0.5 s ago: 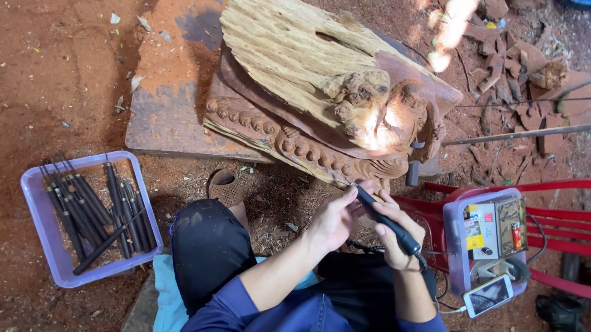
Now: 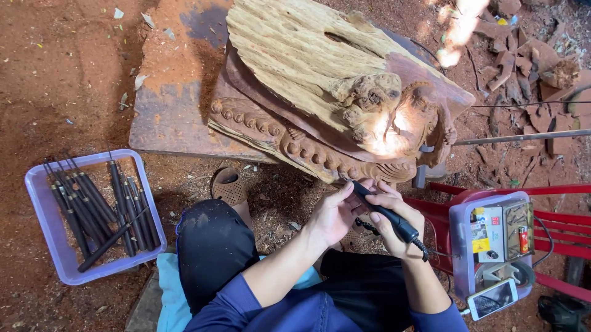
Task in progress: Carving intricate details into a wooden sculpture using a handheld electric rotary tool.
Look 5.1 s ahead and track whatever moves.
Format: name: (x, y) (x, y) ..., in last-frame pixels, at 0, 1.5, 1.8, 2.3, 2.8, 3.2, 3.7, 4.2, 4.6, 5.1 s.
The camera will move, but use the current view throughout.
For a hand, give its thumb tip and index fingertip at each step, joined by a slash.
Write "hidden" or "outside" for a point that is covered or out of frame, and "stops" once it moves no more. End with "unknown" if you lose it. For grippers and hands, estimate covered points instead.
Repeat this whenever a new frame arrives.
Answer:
black handheld rotary tool: (385, 213) (363, 220) (363, 220) stops
right hand: (371, 213)/(369, 201) (349, 219)/(354, 204) (350, 220)/(353, 204) stops

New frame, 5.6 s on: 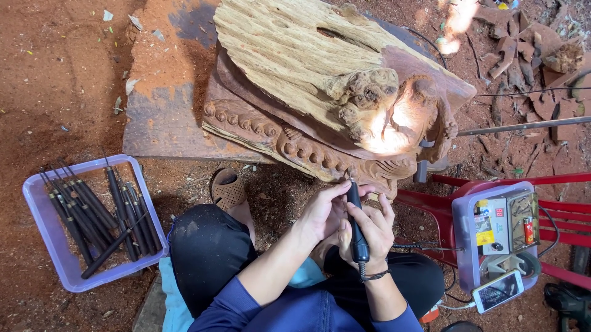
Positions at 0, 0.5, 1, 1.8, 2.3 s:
black handheld rotary tool: (356, 221) (353, 221) (339, 214) (352, 222) (349, 223)
left hand: (358, 174)/(358, 184) (346, 179)/(360, 187) (329, 174)/(344, 179) (341, 178)/(356, 186) (340, 180)/(356, 187)

